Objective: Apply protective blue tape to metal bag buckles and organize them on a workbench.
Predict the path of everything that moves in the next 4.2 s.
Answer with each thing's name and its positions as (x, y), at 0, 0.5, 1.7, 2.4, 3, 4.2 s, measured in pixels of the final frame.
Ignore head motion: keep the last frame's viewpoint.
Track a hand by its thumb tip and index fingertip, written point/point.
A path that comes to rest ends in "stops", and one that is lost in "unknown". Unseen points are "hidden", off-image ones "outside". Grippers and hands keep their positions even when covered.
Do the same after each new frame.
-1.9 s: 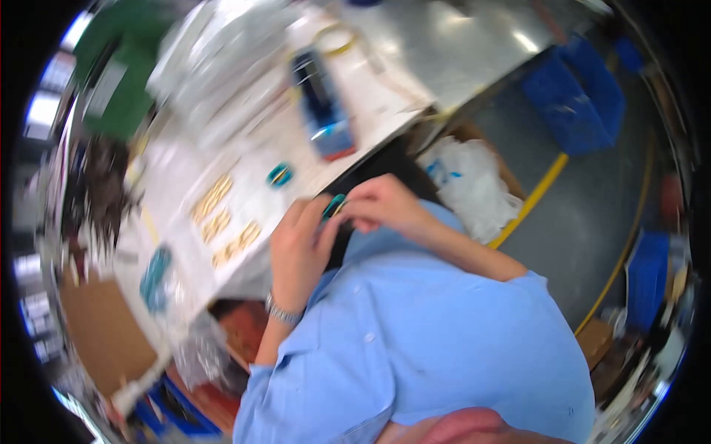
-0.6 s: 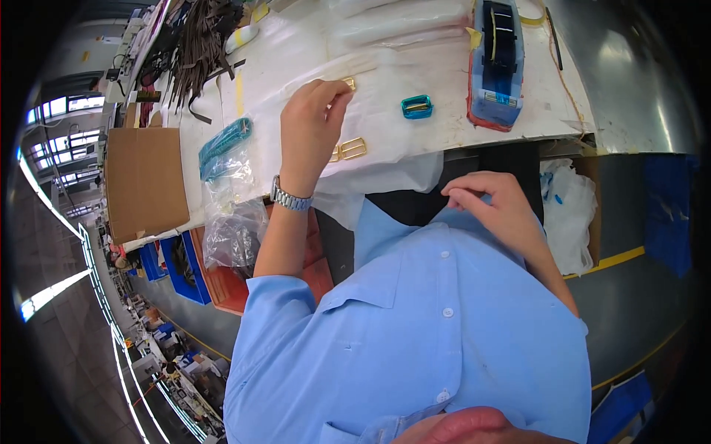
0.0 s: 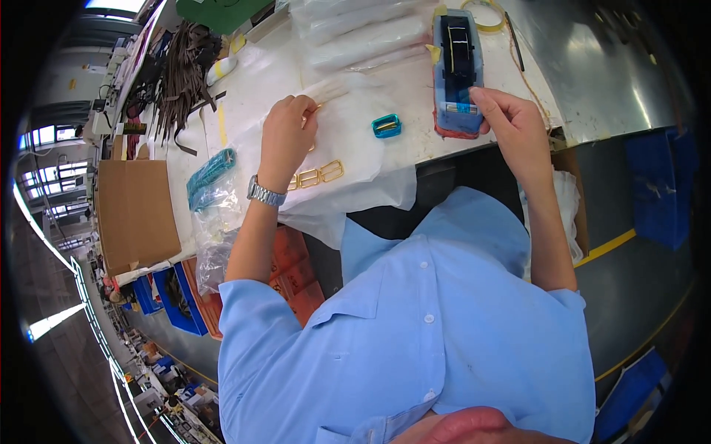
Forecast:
gold metal buckle: (314, 109) (399, 110) (443, 157) (446, 160) (446, 149) (434, 137)
left hand: (311, 115)/(310, 107) (389, 114)/(394, 110) (450, 150)/(446, 158) (439, 147)/(451, 156) (441, 148)/(454, 155) (434, 152)/(434, 139)
right hand: (474, 93)/(467, 98) (468, 95)/(462, 100) (463, 168)/(444, 166) (468, 171)/(447, 171) (486, 157)/(467, 159) (465, 135)/(440, 128)

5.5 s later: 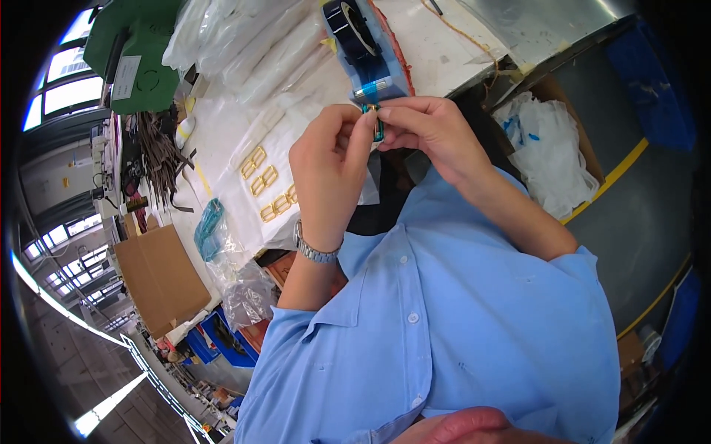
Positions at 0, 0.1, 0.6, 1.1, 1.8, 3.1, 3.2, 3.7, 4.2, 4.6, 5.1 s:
gold metal buckle: (373, 123) (373, 121) (377, 128) (371, 118) (370, 117) (373, 116) (374, 116) (395, 150) (392, 155) (383, 151) (384, 160)
left hand: (377, 125)/(370, 136) (369, 130)/(361, 123) (365, 130)/(367, 122) (359, 109)/(361, 108) (361, 122)/(354, 105) (366, 118)/(361, 109) (366, 118)/(361, 109) (384, 163)/(378, 146) (382, 148)/(382, 145) (381, 165)/(372, 137) (381, 177)/(376, 151)
right hand: (386, 109)/(373, 113) (388, 110)/(372, 115) (394, 123)/(378, 125) (388, 104)/(370, 109) (385, 105)/(369, 114) (388, 103)/(369, 114) (388, 103)/(370, 114) (411, 139)/(398, 144) (402, 146)/(395, 144) (401, 139)/(392, 135) (393, 149)/(387, 147)

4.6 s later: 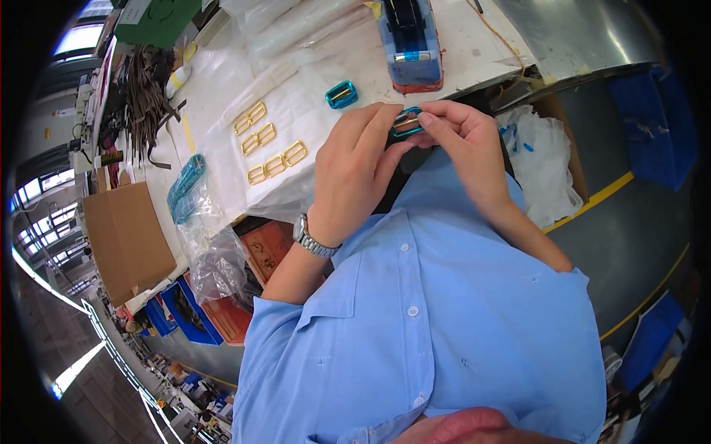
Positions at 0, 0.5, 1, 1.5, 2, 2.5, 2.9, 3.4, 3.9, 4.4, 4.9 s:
gold metal buckle: (407, 123) (404, 133) (400, 138) (337, 92) stops
gold metal buckle: (267, 134) (267, 134) (267, 134) (267, 134) (267, 134) (262, 128) (297, 99) (401, 117) (410, 121) (412, 120) (415, 118)
left hand: (399, 138)/(399, 107) (395, 150)/(400, 122) (390, 154)/(393, 126) (337, 105)/(332, 83) (261, 125)/(259, 121) (261, 138)/(260, 133) (283, 102)/(290, 98) (397, 112)/(399, 119) (407, 112)/(407, 121) (410, 108)/(408, 120) (407, 108)/(421, 117)
right hand: (424, 116)/(413, 112) (412, 125)/(403, 123) (404, 119)/(394, 127) (397, 131)/(384, 133) (477, 53)/(461, 48) (417, 42)/(419, 56) (421, 45)/(415, 53) (422, 132)/(409, 128) (428, 132)/(406, 127) (430, 127)/(412, 132) (432, 127)/(416, 132)

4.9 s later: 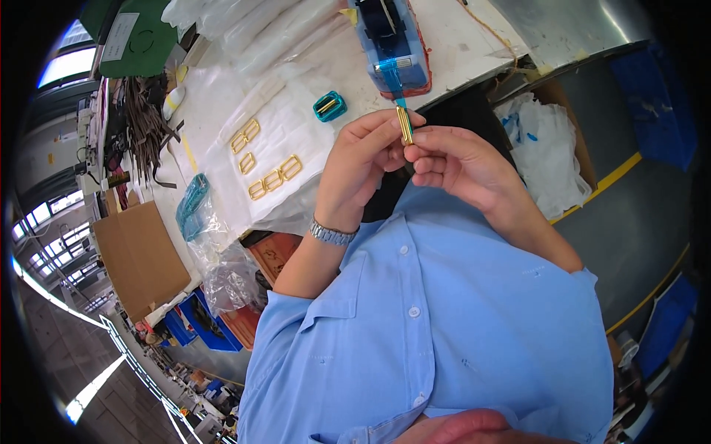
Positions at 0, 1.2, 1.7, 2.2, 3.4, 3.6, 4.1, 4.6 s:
gold metal buckle: (404, 125) (396, 112) (399, 100) (392, 93) (391, 104) (392, 102) (389, 96) (391, 110)
left hand: (395, 115)/(411, 123) (391, 119)/(403, 120) (391, 109)/(400, 114) (392, 116)/(389, 103) (380, 93)/(385, 110) (377, 89)/(380, 104) (372, 81)/(365, 99) (380, 93)/(366, 113)
right hand: (422, 133)/(406, 139) (400, 134)/(394, 93) (401, 124)/(393, 87) (397, 111)/(387, 94) (388, 129)/(378, 88) (384, 128)/(381, 92) (381, 117)/(379, 91) (382, 130)/(381, 100)

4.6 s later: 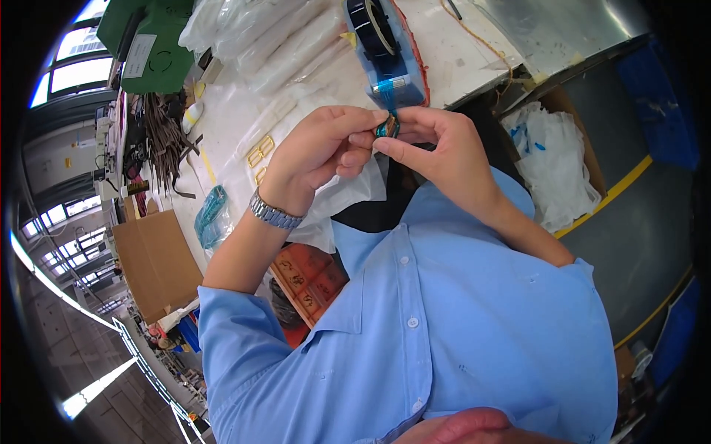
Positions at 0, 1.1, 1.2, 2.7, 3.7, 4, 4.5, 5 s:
gold metal buckle: (387, 128) (392, 119) (392, 119) (401, 152) (405, 166) (410, 184) (356, 150) (328, 125)
left hand: (380, 111)/(368, 130) (393, 142)/(393, 133) (393, 141)/(393, 134) (401, 158)/(397, 156) (403, 164)/(394, 165) (408, 176)/(402, 174) (360, 162)/(352, 136) (335, 134)/(327, 113)
right hand: (382, 145)/(382, 118) (393, 131)/(387, 117) (394, 131)/(388, 117) (407, 178)/(399, 136) (420, 163)/(411, 155) (424, 174)/(415, 176) (381, 140)/(368, 147) (384, 151)/(368, 154)

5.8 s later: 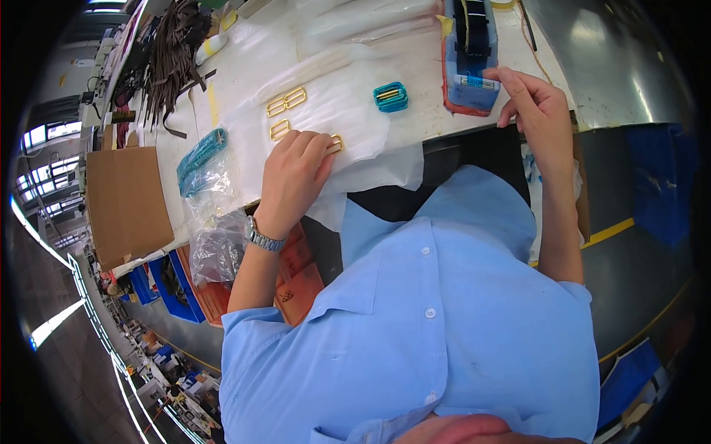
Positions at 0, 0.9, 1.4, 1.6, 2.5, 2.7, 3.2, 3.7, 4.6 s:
gold metal buckle: (332, 144) (423, 110) (468, 144) (475, 144) (475, 133) (475, 133) (468, 133) (469, 124) (479, 136)
left hand: (328, 157)/(327, 145) (408, 107)/(410, 107) (457, 138)/(457, 145) (461, 137)/(460, 143) (463, 133)/(456, 132) (468, 138)/(465, 132) (453, 116)/(461, 134) (457, 103)/(459, 129) (463, 153)/(470, 145)
right hand: (505, 70)/(487, 72) (482, 79)/(476, 78) (472, 159)/(459, 146) (472, 163)/(458, 146) (463, 152)/(454, 144) (462, 154)/(454, 142) (464, 166)/(461, 138) (455, 149)/(453, 99) (470, 149)/(459, 130)

